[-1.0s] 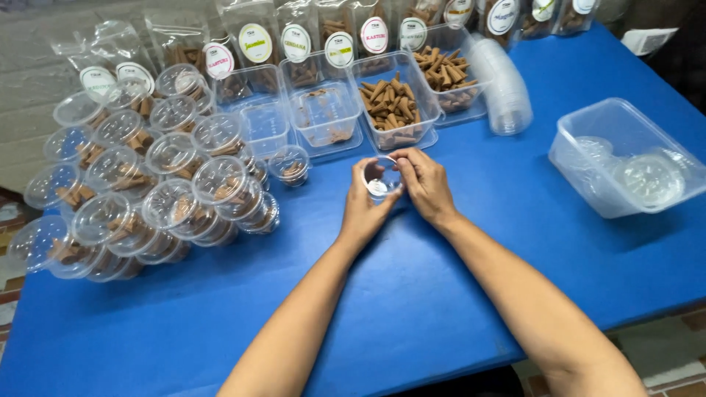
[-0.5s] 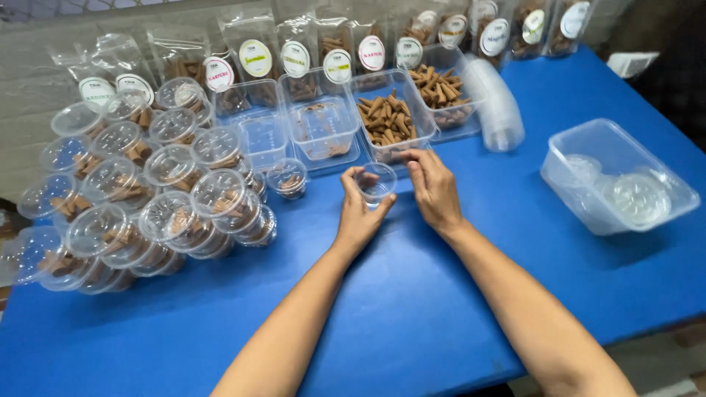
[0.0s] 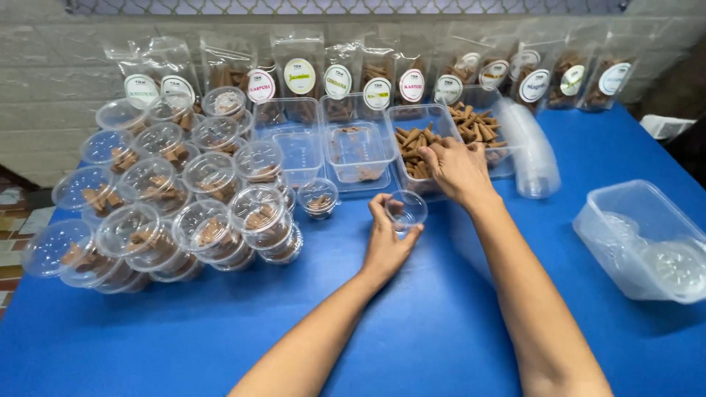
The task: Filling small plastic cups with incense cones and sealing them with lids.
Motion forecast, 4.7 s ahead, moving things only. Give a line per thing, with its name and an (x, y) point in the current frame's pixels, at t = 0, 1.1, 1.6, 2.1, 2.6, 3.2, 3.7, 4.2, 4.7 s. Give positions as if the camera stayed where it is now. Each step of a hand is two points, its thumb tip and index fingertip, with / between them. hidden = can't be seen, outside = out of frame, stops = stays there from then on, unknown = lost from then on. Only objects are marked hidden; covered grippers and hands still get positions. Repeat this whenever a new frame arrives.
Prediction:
brown incense cone: hidden (406, 205) (404, 212) (402, 218) (401, 219) (399, 217) (395, 213) hidden hidden
brown incense cone: hidden hidden hidden hidden hidden hidden (424, 149) (400, 208) (399, 206)
right hand: (422, 147)/(430, 160) (413, 211)/(402, 202) (407, 222)/(407, 222) (421, 172)/(416, 173) (407, 156)/(405, 166) (404, 159)/(412, 173) (433, 159)/(432, 154) (410, 209)/(410, 202) (405, 218)/(407, 216)

